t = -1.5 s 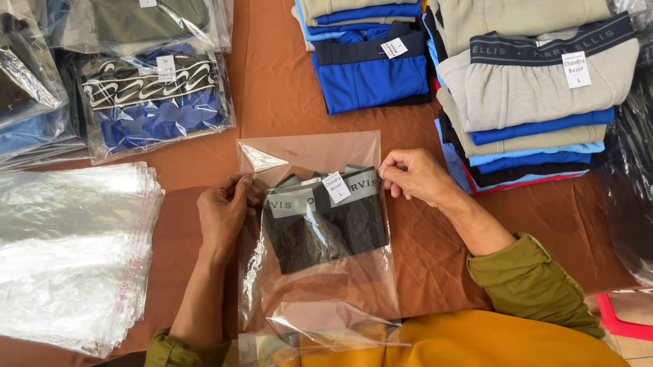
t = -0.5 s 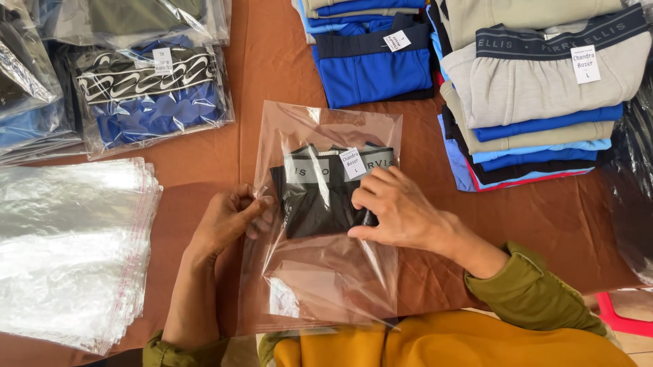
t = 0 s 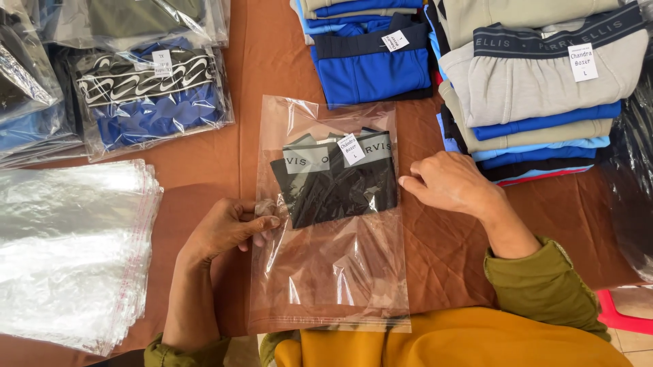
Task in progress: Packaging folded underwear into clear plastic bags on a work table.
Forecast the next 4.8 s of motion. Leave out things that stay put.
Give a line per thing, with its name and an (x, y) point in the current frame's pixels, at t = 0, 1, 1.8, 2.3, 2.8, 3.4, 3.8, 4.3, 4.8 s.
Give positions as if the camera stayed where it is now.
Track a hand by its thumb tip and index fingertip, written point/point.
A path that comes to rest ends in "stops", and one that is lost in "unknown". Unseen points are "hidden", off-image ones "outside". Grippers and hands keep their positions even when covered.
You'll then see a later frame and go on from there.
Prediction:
clear plastic bag with black boxer briefs: (332, 194) (330, 196) (333, 199) (333, 209) (332, 208) (334, 186) (333, 184) (330, 178) (330, 176)
left hand: (277, 223)/(273, 225) (275, 214)/(279, 222) (238, 204)/(246, 205) (268, 265)/(270, 257) (256, 168)/(257, 164) (251, 141)/(256, 139) (250, 143)/(254, 140) (327, 188)/(297, 143) (337, 201)/(315, 153)
right hand: (402, 178)/(425, 187) (399, 216)/(395, 207) (429, 191)/(432, 186) (424, 219)/(420, 224) (400, 149)/(394, 150) (397, 125)/(391, 123) (398, 145)/(392, 148) (349, 176)/(347, 139) (342, 199)/(336, 157)

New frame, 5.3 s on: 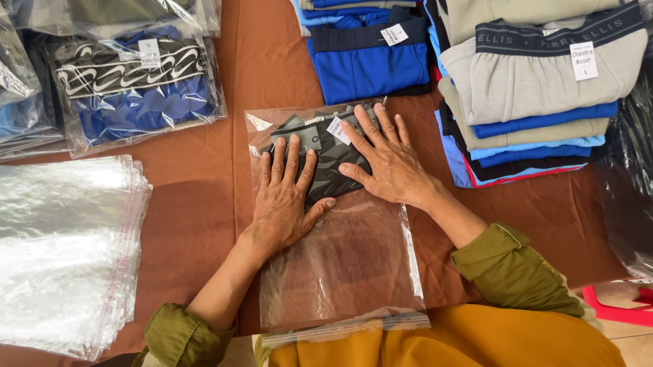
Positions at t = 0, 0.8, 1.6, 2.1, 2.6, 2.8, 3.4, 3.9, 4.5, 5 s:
clear plastic bag with black boxer briefs: (326, 173) (328, 176) (328, 176) (328, 176) (329, 178) (331, 178) (332, 177) (336, 171) (333, 173) (320, 93)
left hand: (336, 202)/(314, 152) (317, 192)/(296, 147) (285, 191)/(260, 154) (272, 229)/(251, 226) (263, 222)/(258, 226) (264, 224)/(258, 224) (269, 228)/(268, 222) (254, 215)/(250, 209) (250, 205)/(248, 200) (227, 145)/(223, 146)
right hand: (340, 170)/(341, 125) (353, 187)/(350, 139) (395, 171)/(412, 173) (397, 207)/(414, 208) (400, 202)/(413, 206) (404, 199)/(410, 200) (406, 198)/(394, 174) (429, 162)/(419, 149) (425, 159)/(427, 156) (411, 131)/(420, 133)

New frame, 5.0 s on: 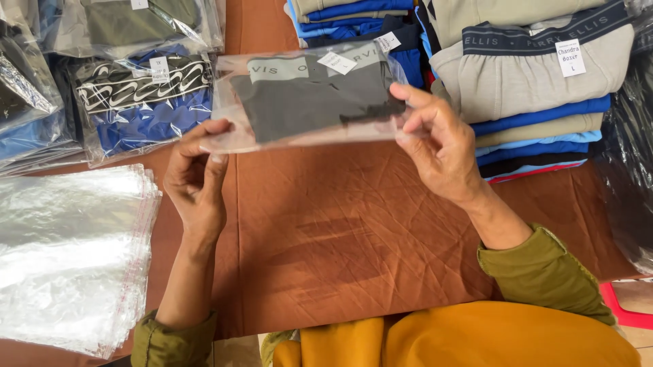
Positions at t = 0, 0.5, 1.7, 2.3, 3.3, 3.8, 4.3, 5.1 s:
clear plastic bag with black boxer briefs: (312, 98) (326, 181) (330, 184) (331, 184) (320, 175) (321, 156) (309, 161) (210, 40)
left hand: (225, 148)/(222, 149) (266, 250)/(268, 241) (306, 203)/(286, 161) (268, 194)/(249, 190) (248, 175)/(250, 170) (259, 178)/(250, 153) (288, 171)/(273, 163) (165, 56)/(147, 34)
right hand: (398, 130)/(407, 132) (403, 215)/(404, 211) (384, 158)/(374, 131) (391, 167)/(397, 164) (379, 170)/(380, 152) (382, 164)/(385, 146) (370, 175)/(370, 157) (371, 177)/(363, 166)

